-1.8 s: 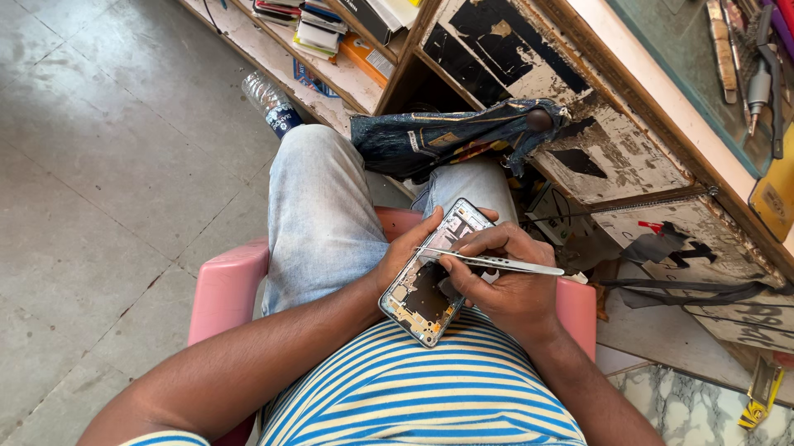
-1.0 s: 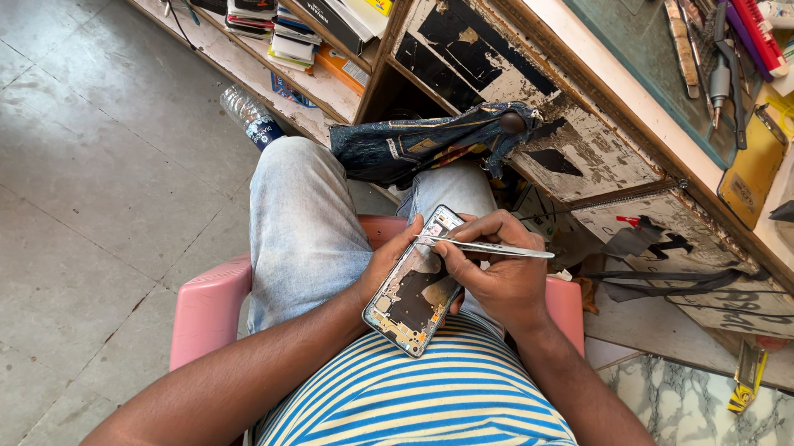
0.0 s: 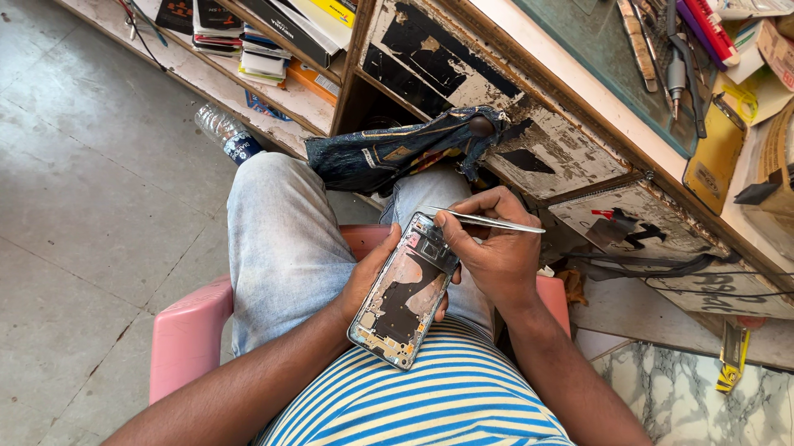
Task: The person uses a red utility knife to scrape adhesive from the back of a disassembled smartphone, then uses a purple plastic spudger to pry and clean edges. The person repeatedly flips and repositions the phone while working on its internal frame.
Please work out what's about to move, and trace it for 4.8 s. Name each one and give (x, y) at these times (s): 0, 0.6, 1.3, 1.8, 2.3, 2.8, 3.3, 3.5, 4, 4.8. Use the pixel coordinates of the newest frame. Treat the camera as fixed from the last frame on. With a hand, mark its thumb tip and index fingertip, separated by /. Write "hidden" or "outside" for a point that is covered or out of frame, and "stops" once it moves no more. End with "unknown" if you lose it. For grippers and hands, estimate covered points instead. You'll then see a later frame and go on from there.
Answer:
disassembled smartphone frame: (404, 291) (406, 293) (409, 295) (409, 297) (397, 279) (393, 272) (399, 273) (399, 274) (405, 276) (427, 283)
metal tweezers: (486, 221) (492, 221) (505, 228) (501, 229) (605, 88) (635, 70) stops
red utility knife: (712, 28) (712, 28) (712, 28) (712, 28) (712, 28) (712, 28) (711, 9) outside (624, 130) (514, 236)
left hand: (396, 224)/(449, 251) (397, 226)/(450, 252) (400, 227)/(458, 263) (400, 230)/(457, 275) (380, 213)/(432, 205) (365, 206)/(413, 196) (369, 210)/(408, 193) (367, 210)/(409, 194) (370, 215)/(408, 191) (388, 222)/(427, 194)
right hand: (442, 215)/(459, 210) (451, 217)/(469, 209) (460, 222)/(479, 214) (453, 222)/(474, 216) (582, 124)/(577, 127) (660, 42)/(671, 49) (687, 45)/(711, 16) (733, 15)/outside (564, 157)/(572, 135) (511, 204)/(497, 177)

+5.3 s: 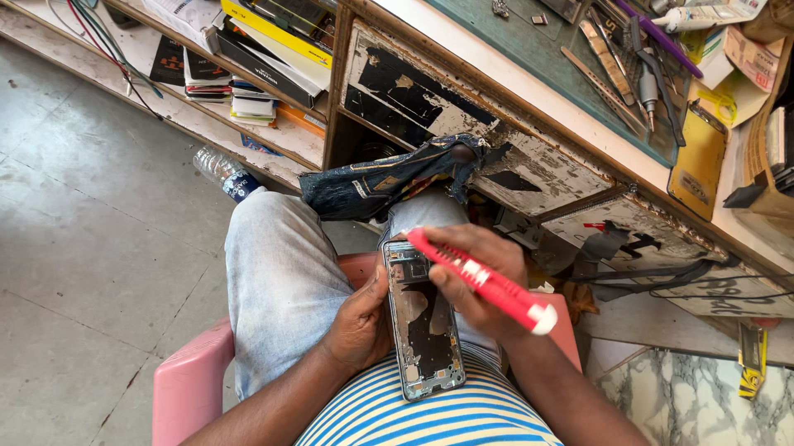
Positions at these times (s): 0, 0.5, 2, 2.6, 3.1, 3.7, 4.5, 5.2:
disassembled smartphone frame: (424, 320) (427, 321) (427, 324) (421, 323) (414, 319) (403, 312) (408, 327) (410, 327)
red utility knife: (479, 279) (465, 293) (459, 295) (450, 309) (432, 374) (415, 418) (377, 402) (387, 399)
left hand: (385, 253)/(425, 252) (381, 262)/(423, 235) (382, 264)/(423, 237) (375, 262)/(420, 235) (369, 262)/(421, 238) (375, 250)/(428, 245) (399, 260)/(444, 268) (402, 262)/(445, 269)
right hand: (437, 273)/(435, 232) (425, 282)/(426, 248) (424, 278)/(424, 252) (424, 292)/(421, 270) (414, 336)/(409, 332) (407, 393)/(397, 379) (376, 386)/(360, 365) (383, 385)/(367, 364)

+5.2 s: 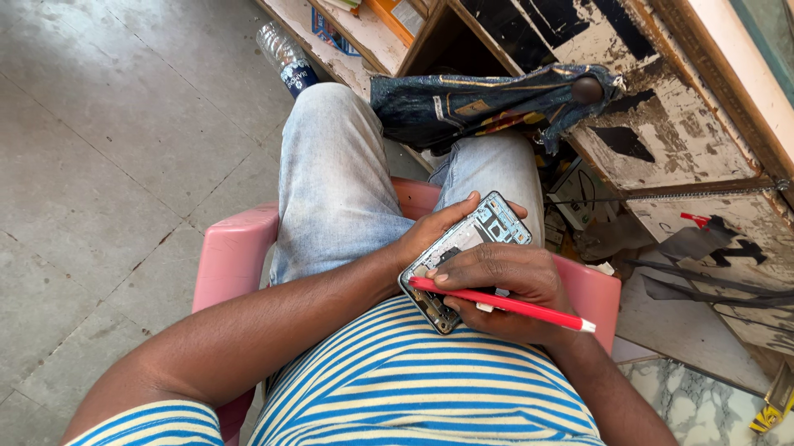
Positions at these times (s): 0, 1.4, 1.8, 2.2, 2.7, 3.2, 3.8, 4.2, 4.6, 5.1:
disassembled smartphone frame: (464, 261) (460, 255) (459, 254) (459, 254) (462, 254) (460, 252) (458, 197) (474, 191) (518, 259) (476, 274)
red utility knife: (500, 304) (496, 314) (493, 313) (496, 311) (503, 316) (533, 293) (524, 244) (511, 240) (596, 263) (559, 266)
left hand: (475, 194)/(518, 213) (466, 188)/(511, 203) (465, 187)/(510, 202) (465, 185)/(512, 202) (465, 186)/(512, 199) (461, 185)/(507, 195) (436, 162)/(441, 115) (483, 189)/(473, 116) (464, 144)/(524, 158) (461, 163)/(534, 222)
right hand: (446, 302)/(440, 277) (436, 297)/(437, 278) (438, 295)/(438, 278) (442, 295)/(440, 274) (442, 298)/(443, 279) (483, 269)/(492, 244) (472, 259)/(504, 204) (462, 257)/(489, 208) (532, 291)/(580, 234) (541, 289)/(533, 245)

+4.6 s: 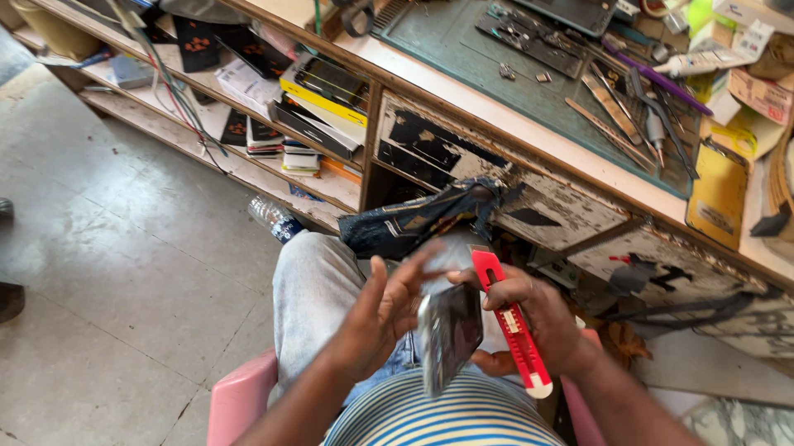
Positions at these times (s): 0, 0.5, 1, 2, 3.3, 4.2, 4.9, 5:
disassembled smartphone frame: (449, 334) (429, 355) (427, 341) (434, 344) (424, 347) stops
red utility knife: (511, 322) (490, 331) (481, 371) (455, 391) (483, 334) (497, 309) (456, 388) (454, 389)
left hand: (372, 257)/(441, 248) (395, 264)/(474, 295) (418, 283)/(456, 270) (424, 289)/(457, 284) (416, 285)/(458, 280) (418, 289)/(454, 283) (413, 286)/(447, 271) (414, 285)/(449, 271)
right hand: (472, 359)/(487, 301) (484, 356)/(462, 319) (455, 378)/(432, 335) (414, 390)/(406, 362) (444, 324)/(443, 303) (459, 295)/(461, 273) (418, 368)/(414, 351) (417, 374)/(412, 357)

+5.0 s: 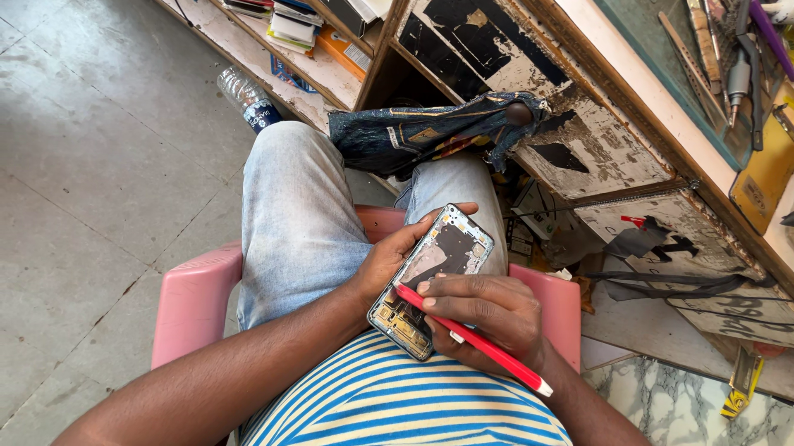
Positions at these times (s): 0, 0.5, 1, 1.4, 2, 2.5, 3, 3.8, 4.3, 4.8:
red utility knife: (473, 338) (501, 291) (498, 300) (507, 286) (499, 295) (506, 291) (503, 291) (511, 285) (514, 273) (521, 268)
left hand: (430, 218)/(471, 209) (429, 217)/(473, 211) (431, 216)/(473, 208) (430, 215)/(476, 212) (430, 218)/(472, 210) (430, 216)/(477, 211) (429, 218)/(475, 214) (430, 215)/(478, 212) (431, 220)/(471, 230) (428, 216)/(472, 223)
right hand: (429, 315)/(430, 298) (455, 269)/(461, 250) (451, 277)/(456, 257) (464, 264)/(472, 244) (458, 274)/(463, 254) (464, 269)/(472, 251) (462, 269)/(470, 252) (473, 258)/(482, 239) (472, 253)/(482, 229) (487, 243)/(491, 227)

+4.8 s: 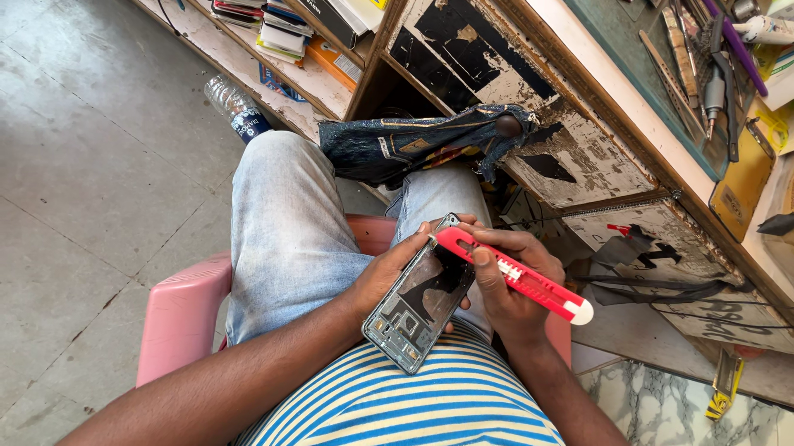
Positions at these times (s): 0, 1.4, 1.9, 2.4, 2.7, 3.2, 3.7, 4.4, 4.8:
disassembled smartphone frame: (421, 294) (417, 287) (419, 289) (420, 292) (418, 307) stops
red utility knife: (512, 275) (464, 337) (459, 340) (460, 331) (451, 310) (440, 315) (439, 312) (445, 319) (460, 361)
left hand: (420, 223)/(463, 230) (414, 217)/(460, 215) (416, 221)/(458, 221) (429, 230)/(472, 236) (440, 247)/(465, 277) (434, 249)/(459, 278) (433, 250)/(457, 277) (442, 249)/(479, 268) (443, 248)/(482, 265)
right hand: (478, 250)/(482, 235) (417, 316)/(424, 301) (412, 325)/(418, 309) (411, 329)/(415, 305) (400, 320)/(398, 289) (391, 320)/(389, 292) (393, 316)/(390, 293) (396, 324)/(393, 302) (403, 364)/(402, 342)

